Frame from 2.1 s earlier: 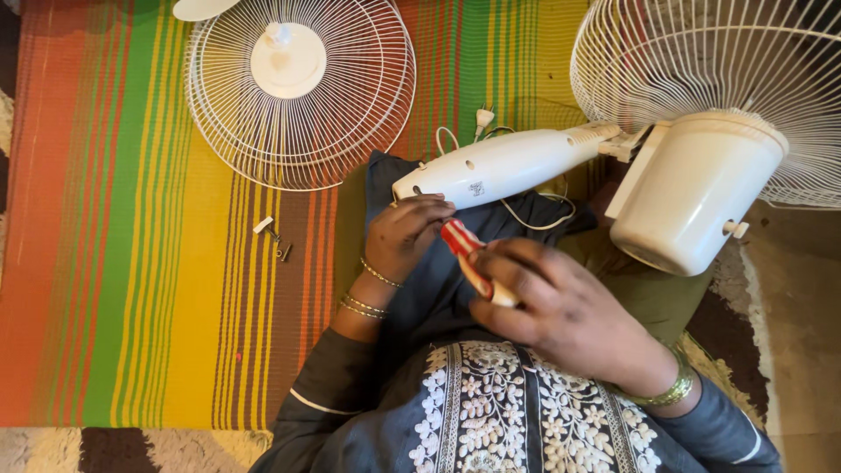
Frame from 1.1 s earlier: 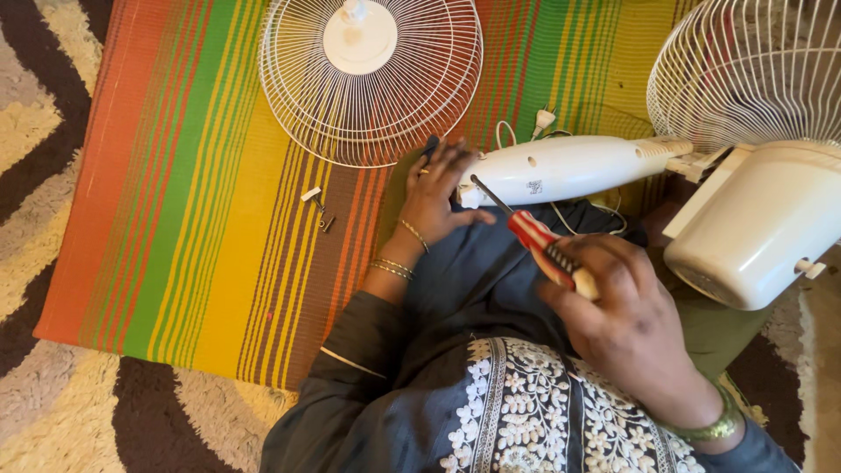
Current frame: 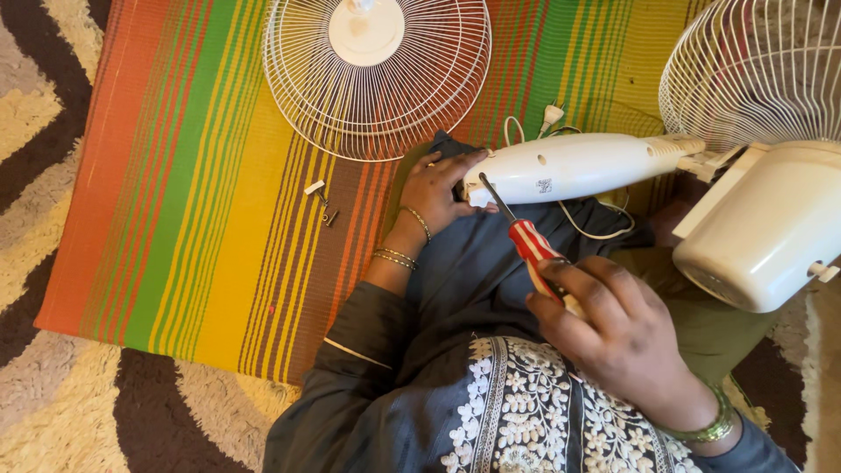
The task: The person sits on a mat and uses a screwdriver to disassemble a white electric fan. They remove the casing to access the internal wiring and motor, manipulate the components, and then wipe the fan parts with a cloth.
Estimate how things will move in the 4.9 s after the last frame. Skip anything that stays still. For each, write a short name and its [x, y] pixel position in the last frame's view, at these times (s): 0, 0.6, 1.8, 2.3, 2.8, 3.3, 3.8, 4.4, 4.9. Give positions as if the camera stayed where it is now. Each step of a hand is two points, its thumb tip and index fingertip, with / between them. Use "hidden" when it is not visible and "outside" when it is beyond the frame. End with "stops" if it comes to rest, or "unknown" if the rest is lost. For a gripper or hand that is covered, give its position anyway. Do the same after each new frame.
red and white screwdriver: [537, 255] [578, 271] [773, 402] [785, 297] [797, 233] [808, 169] [826, 178] outside [821, 73]
white electric fan body with motor and rear grille: [654, 154] [649, 149] [695, 154] [729, 161] [743, 140] [706, 124] [688, 111] stops
left hand: [481, 213]/[485, 149] [483, 225]/[482, 151] [491, 207]/[494, 138] [520, 217]/[512, 148] [540, 210]/[520, 150] [510, 155]/[495, 111] [510, 124]/[497, 111] [512, 148]/[506, 123] [487, 186]/[480, 183]
right hand: [549, 314]/[539, 298] [602, 309]/[608, 319] [760, 301]/[805, 292] [778, 207]/outside outside [840, 40]/outside [837, 67]/outside outside outside

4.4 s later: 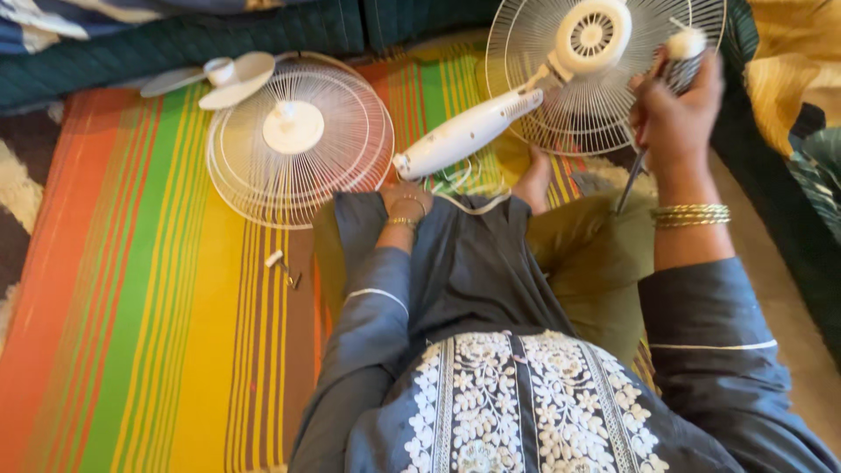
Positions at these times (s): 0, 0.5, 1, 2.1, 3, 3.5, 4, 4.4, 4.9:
red and white screwdriver: [661, 105] [574, 54] [538, 86] [504, 123] [575, 136] [532, 93] [494, 73] [500, 42] [501, 38]
white electric fan body with motor and rear grille: [515, 104] [515, 104] [496, 56] [471, 84] [491, 90] [495, 100] [499, 94] [499, 78] [497, 25]
left hand: [430, 183]/[420, 166] [418, 218]/[412, 218] [418, 177]/[403, 139] [418, 190]/[413, 163] [433, 227]/[423, 162] [431, 232]/[426, 174] [429, 218]/[430, 174] [433, 209]/[430, 165] [496, 118]/[496, 67]
right hand: [635, 79]/[668, 61] [622, 10]/[612, 20] [565, 72]/[576, 58] [522, 113]/[525, 114] [641, 141]/[628, 139] [571, 91]/[575, 93] [493, 85]/[503, 91] [499, 49]/[509, 58] [480, 51]/[491, 12]

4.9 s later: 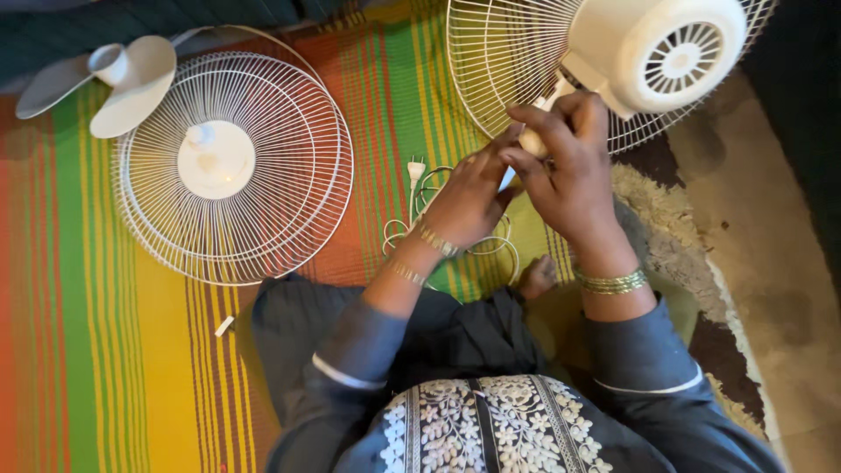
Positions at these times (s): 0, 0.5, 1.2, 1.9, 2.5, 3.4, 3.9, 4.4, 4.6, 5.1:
red and white screwdriver: [532, 142] [525, 167] [536, 189] [529, 180] [548, 186] [492, 227] [459, 273] [447, 269] [437, 265] [440, 285]
white electric fan body with motor and rear grille: [528, 129] [533, 125] [532, 128] [530, 136] [513, 151] [529, 148] [532, 131] [531, 132] [533, 129] [524, 142]
left hand: [516, 192]/[516, 137] [523, 159]/[513, 143] [516, 180]/[522, 167] [517, 176]/[510, 161] [507, 205]/[481, 148] [426, 277]/[420, 228] [432, 255]/[434, 228] [444, 230]/[436, 223] [446, 229]/[440, 222] [466, 263]/[471, 209]
right hand: [505, 154]/[518, 110] [508, 175]/[516, 138] [535, 198]/[517, 183] [512, 219]/[527, 169] [535, 195]/[558, 162] [501, 224]/[527, 184] [467, 286]/[480, 261] [460, 275]/[451, 261] [451, 271]/[436, 255] [437, 288]/[422, 284]

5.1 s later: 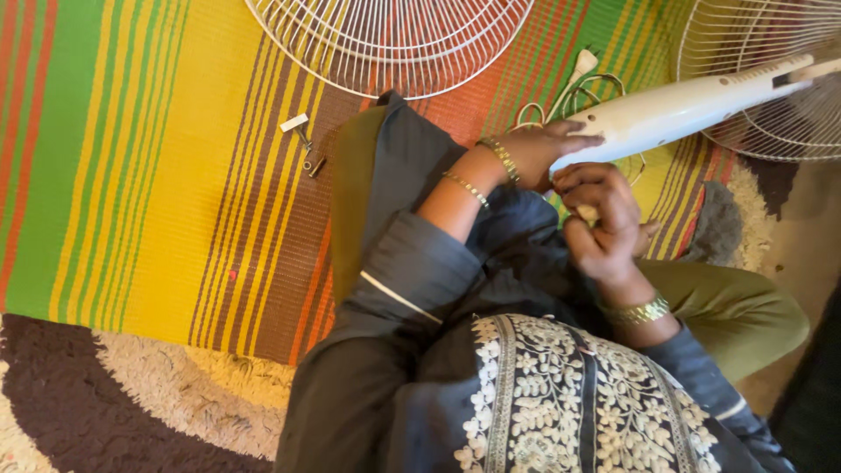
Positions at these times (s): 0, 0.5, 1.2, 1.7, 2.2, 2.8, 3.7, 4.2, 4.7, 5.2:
red and white screwdriver: [583, 208] [552, 220] [551, 198] [541, 200] [560, 208] [551, 196] [552, 199] [546, 199] [549, 199] [561, 201]
white electric fan body with motor and rear grille: [736, 92] [710, 107] [709, 111] [727, 112] [732, 108] [731, 111] [719, 115] [715, 116] [731, 114] [730, 104]
left hand: [556, 193]/[603, 138] [558, 210]/[564, 193] [546, 189]/[537, 180] [537, 200]/[540, 196] [532, 197]/[529, 193] [528, 192]/[526, 186] [521, 195]/[518, 200] [528, 198]/[534, 193] [546, 204]/[542, 197] [531, 200]/[534, 184]
right hand: [570, 208]/[566, 196] [528, 217]/[539, 213] [525, 185]/[532, 188] [508, 211]/[532, 215] [524, 208]/[543, 221] [522, 183]/[532, 193] [527, 199]/[539, 211] [523, 202]/[530, 209] [522, 211]/[542, 218] [531, 216]/[541, 210]

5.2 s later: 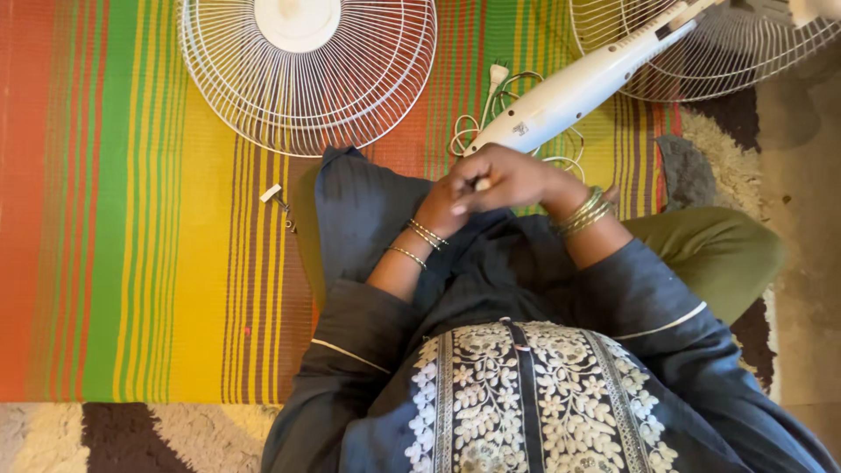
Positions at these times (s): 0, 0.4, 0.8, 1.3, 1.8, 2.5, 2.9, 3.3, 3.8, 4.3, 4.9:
red and white screwdriver: [481, 185] [473, 198] [484, 201] [479, 207] [495, 184] [502, 183] [500, 181] [497, 184] [502, 174] [512, 183] [512, 187]
white electric fan body with motor and rear grille: [623, 58] [626, 58] [622, 60] [623, 63] [626, 61] [624, 63] [635, 67] [636, 50] [647, 46] [654, 60] [658, 58]
left hand: [482, 196]/[482, 181] [480, 194]/[481, 185] [479, 188]/[476, 178] [495, 195]/[492, 177] [487, 183]/[489, 165] [503, 184]/[500, 159] [505, 187]/[492, 162] [486, 201]/[493, 156] [501, 179]/[499, 150] [507, 193]/[500, 161] [507, 195]/[498, 165]
right hand: [458, 206]/[467, 199] [441, 212]/[456, 200] [455, 204]/[469, 209] [448, 208]/[466, 209] [466, 186]/[497, 168] [496, 199]/[498, 171] [491, 200]/[489, 163] [502, 202]/[486, 172] [491, 205]/[497, 161] [506, 209]/[508, 167] [515, 210]/[511, 180]

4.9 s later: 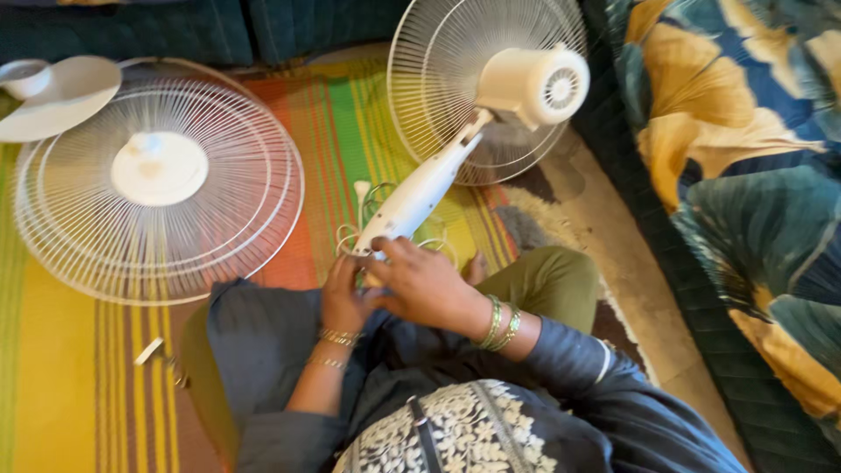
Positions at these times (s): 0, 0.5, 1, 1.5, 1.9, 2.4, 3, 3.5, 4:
red and white screwdriver: [373, 277] [371, 275] [358, 276] [363, 276] [358, 273] [451, 214] [461, 250] stops
white electric fan body with motor and rear grille: [451, 160] [432, 169] [429, 171] [430, 172] [421, 169] [431, 171] stops
left hand: [381, 284]/[365, 262] [386, 279]/[370, 261] [370, 269]/[354, 256] [367, 278]/[366, 269] [363, 274]/[360, 255] [351, 278]/[331, 242] [372, 268]/[354, 226] [368, 263]/[347, 220] [372, 272]/[349, 231]
right hand: [380, 296]/[368, 272] [364, 302]/[343, 259] [350, 295]/[343, 268] [369, 287]/[332, 275] [362, 285]/[324, 269] [487, 202]/[474, 177] [441, 195]/[442, 182] [418, 202]/[435, 181] [430, 174]/[447, 170]

